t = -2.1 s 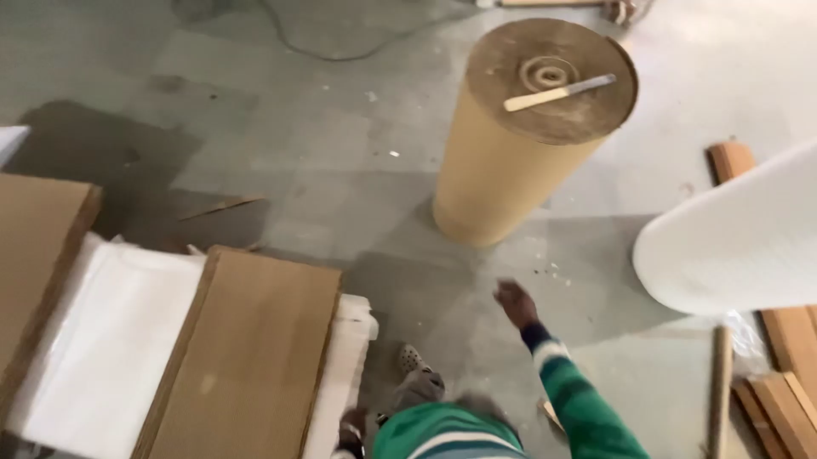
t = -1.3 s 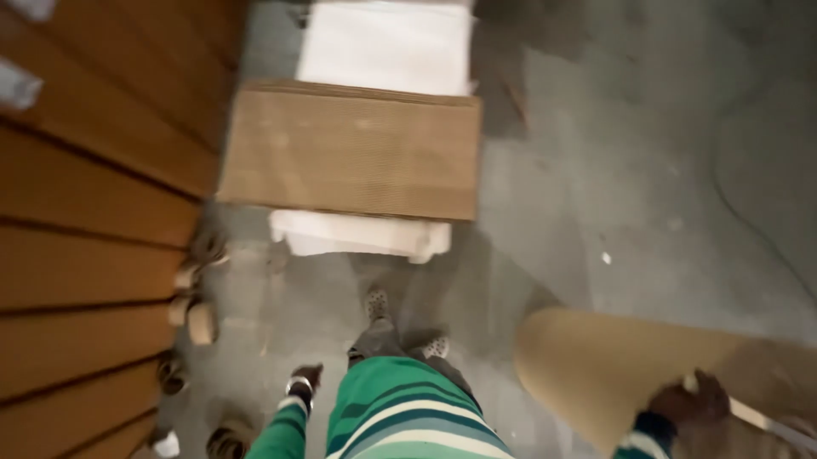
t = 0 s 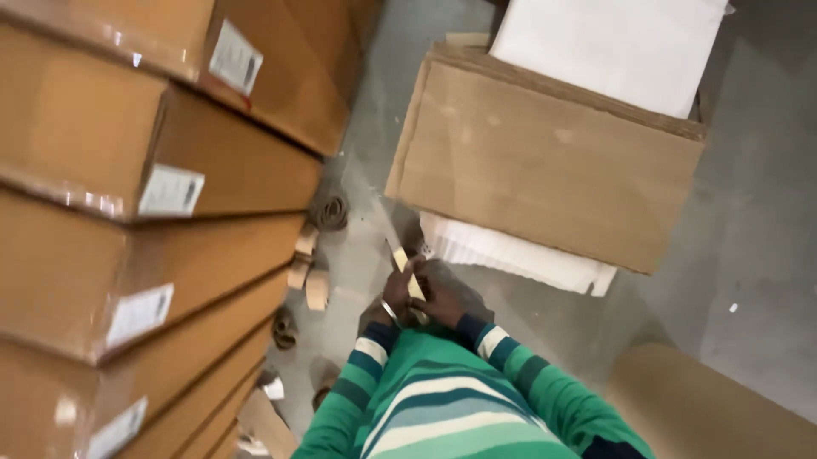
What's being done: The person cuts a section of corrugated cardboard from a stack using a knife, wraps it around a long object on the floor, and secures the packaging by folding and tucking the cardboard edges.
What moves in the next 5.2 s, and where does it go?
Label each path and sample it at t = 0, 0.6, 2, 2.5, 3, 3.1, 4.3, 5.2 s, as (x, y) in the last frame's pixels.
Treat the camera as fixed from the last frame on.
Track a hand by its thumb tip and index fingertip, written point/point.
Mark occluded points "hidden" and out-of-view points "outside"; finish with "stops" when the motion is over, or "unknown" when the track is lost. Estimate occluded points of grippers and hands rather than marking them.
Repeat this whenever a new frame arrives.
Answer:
long knife with cream handle: (401, 258) (470, 192) (479, 209) (487, 237) (491, 234) (492, 235) stops
stack of corrugated cardboard sheets: (546, 159) (546, 159) (534, 177) (532, 180) (532, 178) stops
left hand: (410, 262)/(422, 260) (413, 156)/(410, 160) (416, 86)/(416, 86) (422, 82)/(416, 85) (424, 78)/(420, 80) stops
right hand: (407, 302)/(411, 274) (440, 213)/(448, 214) (451, 200)/(458, 207) (457, 220)/(463, 226) (465, 215)/(470, 220) (465, 215)/(471, 220) (471, 209)/(478, 214) (471, 212)/(479, 216)

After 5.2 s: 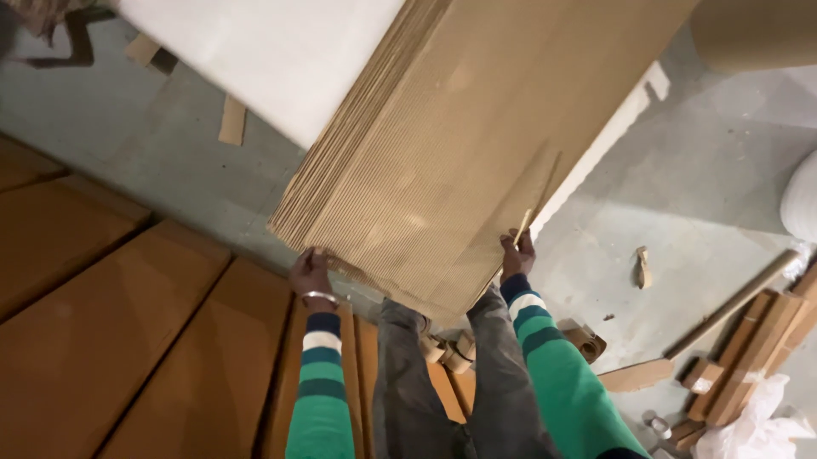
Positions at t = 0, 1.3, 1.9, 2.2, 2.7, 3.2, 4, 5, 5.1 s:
long knife with cream handle: (534, 204) (536, 197) (539, 198) (541, 200) (474, 166) (449, 153) (477, 99) (348, 43) (347, 38)
stack of corrugated cardboard sheets: (475, 128) (452, 179) (454, 185) (453, 185) (458, 174) (453, 165) (488, 120) (478, 57) (471, 56)
left hand: (317, 250)/(313, 247) (324, 250)/(316, 242) (329, 250)/(317, 241) (329, 269)/(307, 264) (367, 262)/(352, 254) (360, 253)/(343, 248) (373, 194)/(367, 190) (366, 196)/(362, 194) (362, 193)/(350, 192)
right hand: (504, 238)/(512, 229) (506, 237)/(514, 228) (508, 237)/(515, 230) (511, 239)/(518, 231) (465, 209)/(480, 202) (445, 194)/(462, 184) (467, 143)/(488, 136) (355, 106)/(373, 87) (352, 102)/(370, 86)

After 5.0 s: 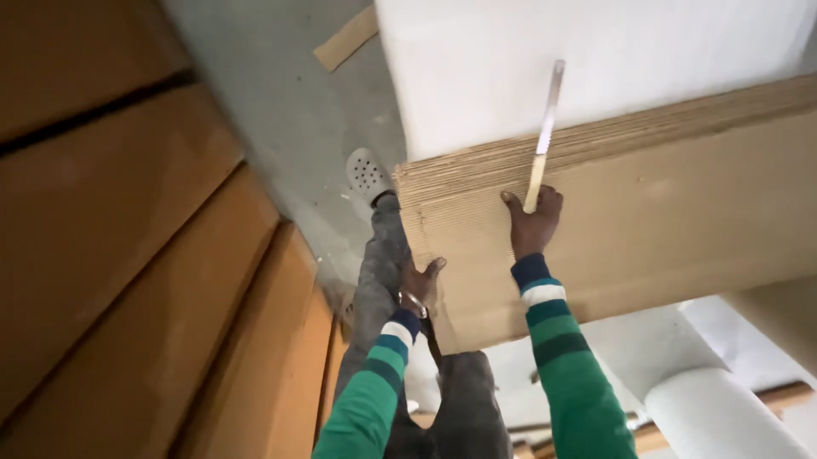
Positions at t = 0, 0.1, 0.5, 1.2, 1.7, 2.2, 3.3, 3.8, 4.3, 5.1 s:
long knife with cream handle: (543, 143) (544, 137) (543, 136) (547, 135) (479, 135) (412, 182) (436, 195) (429, 230) (433, 218) (446, 222)
stack of corrugated cardboard sheets: (613, 217) (610, 213) (623, 207) (638, 206) (630, 203) (617, 203) stops
left hand: (442, 257)/(435, 246) (442, 255)/(429, 240) (435, 229)/(425, 211) (437, 219)/(431, 206) (415, 190)/(408, 179) (404, 183)/(403, 184) (398, 179)/(395, 177) (397, 190)/(393, 190) (411, 210)/(400, 193) (403, 202)/(398, 200)
right hand: (501, 195)/(530, 194) (502, 189)/(529, 191) (502, 187)/(530, 189) (504, 188)/(532, 189) (471, 193)/(480, 178) (423, 231)/(426, 211) (443, 229)/(455, 220) (437, 269)/(446, 260) (435, 233)/(444, 222) (445, 236)/(454, 220)

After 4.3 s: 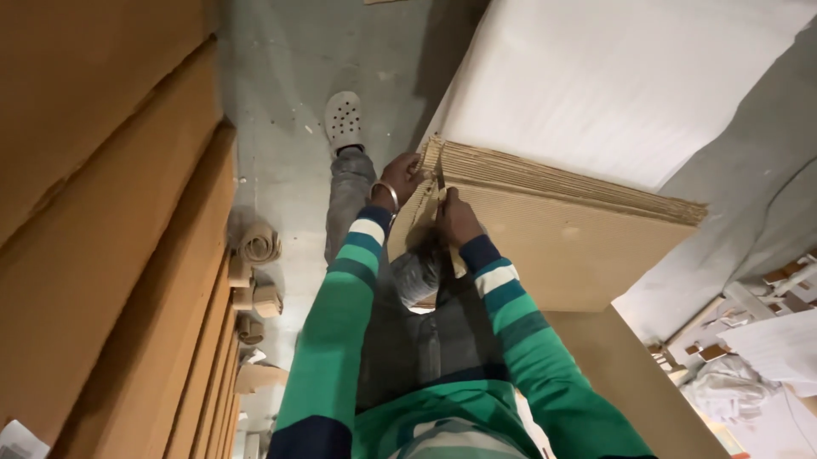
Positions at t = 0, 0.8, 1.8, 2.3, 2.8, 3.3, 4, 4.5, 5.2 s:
long knife with cream handle: (442, 189) (435, 196) (439, 209) (441, 190) (435, 203) (436, 201) (434, 201) (436, 222) (436, 238)
left hand: (426, 175)/(420, 156) (420, 165)/(416, 161) (422, 197)/(415, 171) (420, 181)/(416, 177) (421, 174)/(413, 172) (419, 177)/(418, 171) (417, 191)/(417, 178) (416, 190)/(411, 183) (418, 208)/(411, 199)
right hand: (440, 201)/(448, 196) (431, 206)/(441, 197) (437, 220)/(444, 216) (434, 196)/(439, 203) (430, 209)/(440, 206) (432, 206)/(441, 197) (429, 206)/(438, 201) (429, 227)/(438, 219) (431, 246)/(440, 239)

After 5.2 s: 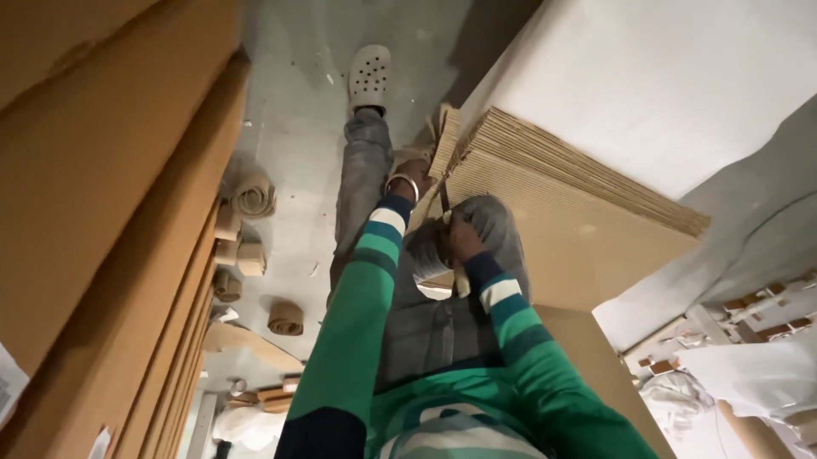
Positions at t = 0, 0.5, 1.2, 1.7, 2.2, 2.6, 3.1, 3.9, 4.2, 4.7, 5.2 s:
long knife with cream handle: (447, 217) (442, 229) (435, 231) (435, 218) (438, 235) (432, 233) (426, 239) (432, 215) (435, 235) (428, 247) (427, 242)
bunch of narrow cardboard strips: (442, 143) (440, 151) (433, 154) (436, 156) (438, 155) (436, 157) (434, 172) (431, 172) (431, 174) (425, 175) (413, 184)
left hand: (434, 182)/(428, 173) (434, 175)/(426, 172) (425, 184)/(415, 181) (424, 170)/(422, 172) (421, 167)/(422, 175) (419, 177)/(418, 178) (418, 194)/(417, 184) (417, 205)/(416, 196) (419, 207)/(417, 197) (416, 204)/(415, 201) (405, 224)/(405, 205)
right hand: (441, 225)/(450, 219) (436, 235)/(442, 221) (430, 245)/(432, 236) (430, 230)/(434, 221) (432, 246)/(436, 236) (426, 244)/(432, 243) (424, 240)/(430, 239) (428, 219)/(432, 222) (429, 240)/(435, 237) (421, 238)/(425, 236) (421, 247)/(427, 249)

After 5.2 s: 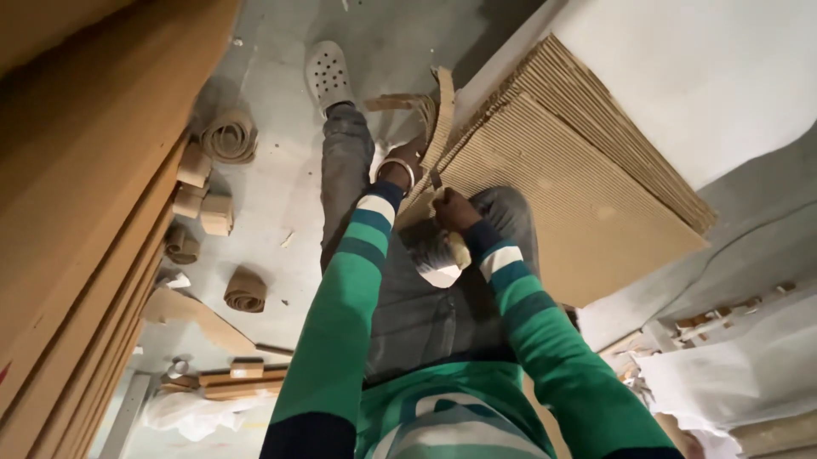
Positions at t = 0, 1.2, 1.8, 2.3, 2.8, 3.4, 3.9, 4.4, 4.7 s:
long knife with cream handle: (439, 194) (429, 222) (431, 209) (420, 222) (414, 243) (417, 228) (411, 251) (407, 239) (411, 253)
bunch of narrow cardboard strips: (434, 122) (419, 121) (414, 128) (406, 139) (402, 153) (403, 141) (399, 148) (399, 143) (394, 151)
left hand: (419, 168)/(421, 147) (410, 161)/(403, 154) (403, 174)/(402, 170) (398, 176)/(396, 174) (398, 187)/(388, 188) (395, 186)/(389, 181) (390, 192)/(382, 185) (394, 185)/(390, 182) (387, 193)/(382, 178)
right hand: (433, 198)/(437, 202) (425, 234)/(426, 233) (415, 200)/(417, 202) (408, 216)/(412, 215) (410, 244)/(411, 238) (407, 228)/(415, 226) (403, 247)/(407, 231) (401, 242)/(401, 238) (403, 257)/(403, 257)

